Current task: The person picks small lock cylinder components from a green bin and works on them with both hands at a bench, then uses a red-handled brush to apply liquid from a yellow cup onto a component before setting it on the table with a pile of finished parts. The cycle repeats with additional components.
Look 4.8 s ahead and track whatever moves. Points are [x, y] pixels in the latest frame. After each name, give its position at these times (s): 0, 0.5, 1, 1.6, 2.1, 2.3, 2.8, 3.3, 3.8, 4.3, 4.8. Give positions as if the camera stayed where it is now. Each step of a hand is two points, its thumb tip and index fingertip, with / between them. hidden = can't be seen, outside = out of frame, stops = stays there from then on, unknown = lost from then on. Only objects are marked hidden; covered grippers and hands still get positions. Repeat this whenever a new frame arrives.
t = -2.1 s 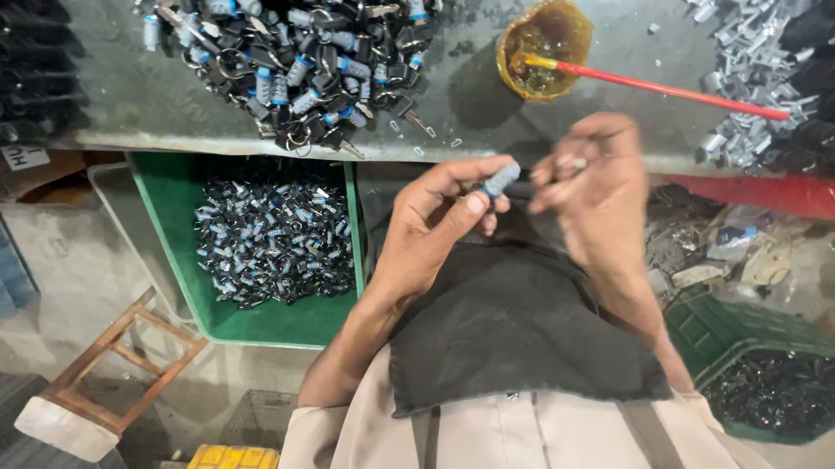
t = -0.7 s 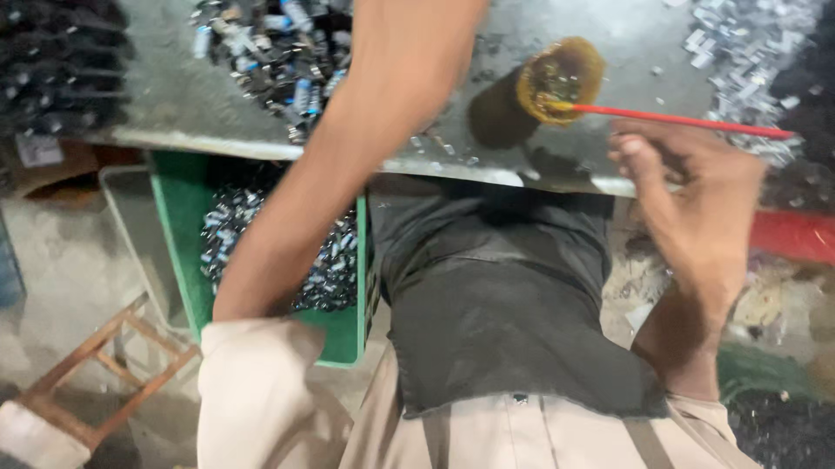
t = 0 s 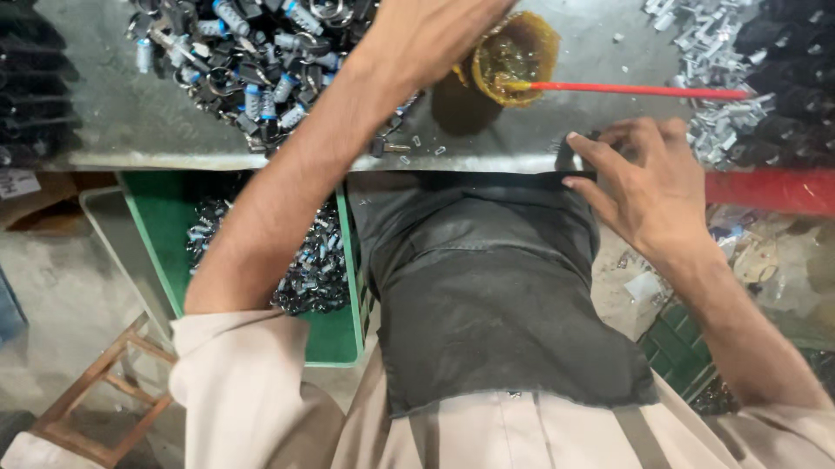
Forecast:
red-handled brush: [629, 90] [629, 90] [629, 90] [629, 90] [660, 104] [661, 111] [642, 73] stops
grey-blue lock cylinder with keys: hidden [431, 149] [470, 180] [481, 183] [481, 107] [480, 113] hidden hidden hidden hidden hidden
grey-blue lock cylinder with keys: hidden hidden hidden hidden hidden hidden hidden [402, 114] [474, 183] [486, 183] [497, 146]
right hand: [581, 182]/[576, 148] [572, 178]/[576, 168] [494, 190]/[504, 181] [525, 174]/[557, 126] [674, 103]/[670, 95] [667, 106]/[670, 98] [586, 119]/[583, 104] [548, 185]/[547, 157] [541, 196]/[549, 188] [521, 201]/[528, 192] [518, 171]/[526, 172]

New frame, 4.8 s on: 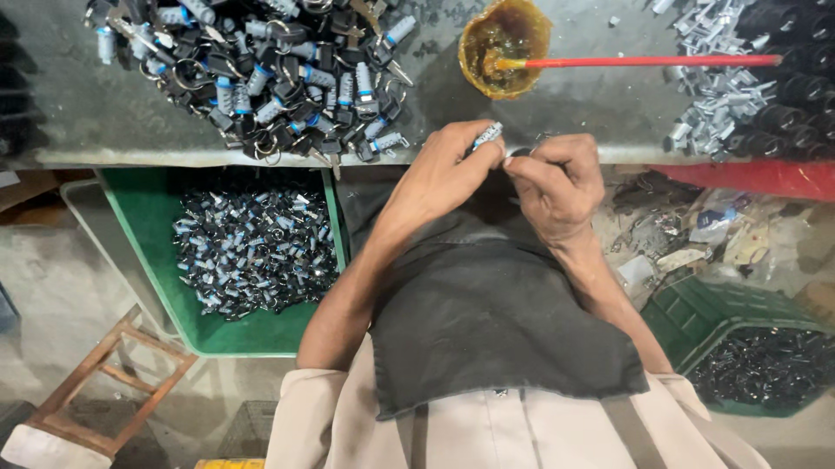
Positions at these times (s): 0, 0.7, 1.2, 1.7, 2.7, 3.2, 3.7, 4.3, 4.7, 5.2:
red-handled brush: [637, 61] [637, 61] [637, 61] [609, 65] [628, 69] [628, 69] [628, 69] [620, 64] [654, 94] [627, 81]
grey-blue lock cylinder with keys: [487, 135] [481, 161] [487, 170] [462, 111] hidden hidden hidden hidden hidden hidden
grey-blue lock cylinder with keys: [384, 142] [384, 142] [384, 142] [384, 142] [384, 142] [401, 155] [469, 172] [476, 126] [463, 99] hidden
left hand: [495, 144]/[488, 153] [478, 170]/[490, 152] [478, 178]/[496, 163] [448, 128]/[454, 117] [337, 215]/[327, 201] [409, 163]/[402, 147] [460, 191]/[470, 170] [454, 145]/[463, 131] [437, 120]/[460, 109] [306, 247]/[306, 229]
right hand: [508, 161]/[516, 162] [498, 174]/[510, 167] [499, 180]/[515, 171] [620, 75]/[633, 61] [500, 152]/[496, 110] [504, 178]/[504, 170] [482, 182]/[496, 172] [609, 76]/[628, 57] [673, 92]/[668, 82] [557, 158]/[553, 139]

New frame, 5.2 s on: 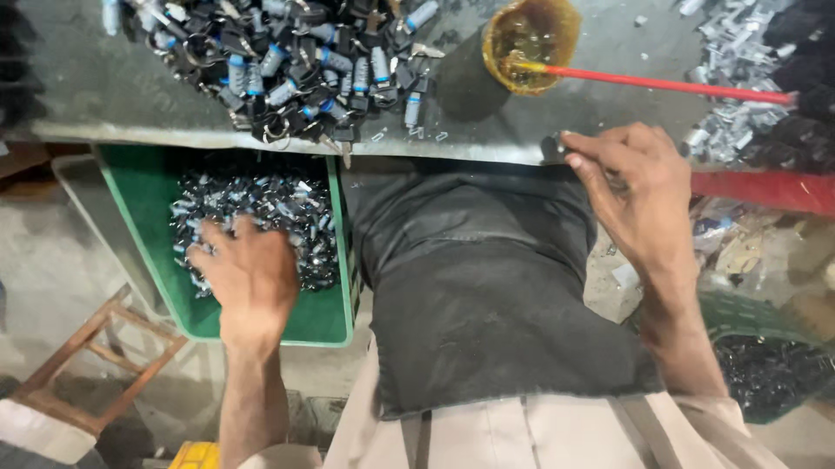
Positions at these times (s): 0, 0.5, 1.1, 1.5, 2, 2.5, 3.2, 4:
red-handled brush: [652, 83] [652, 83] [652, 83] [652, 83] [652, 83] [652, 83] [674, 112] [666, 66]
grey-blue lock cylinder with keys: [412, 108] [421, 107] [465, 177] [477, 175] [480, 178] [487, 189] [471, 104] hidden
left hand: [310, 236]/[311, 218] [423, 125]/[406, 110] [452, 166]/[494, 178] [472, 182]/[489, 166] [474, 183]/[496, 168] [479, 194]/[503, 176] [448, 118]/[470, 111] [361, 129]/[349, 112]
right hand: [570, 158]/[568, 139] [544, 180]/[550, 142] [528, 186]/[551, 184] [499, 188]/[514, 183] [503, 192]/[517, 184] [532, 185]/[576, 130] [680, 109]/[678, 102] [561, 175]/[559, 147]

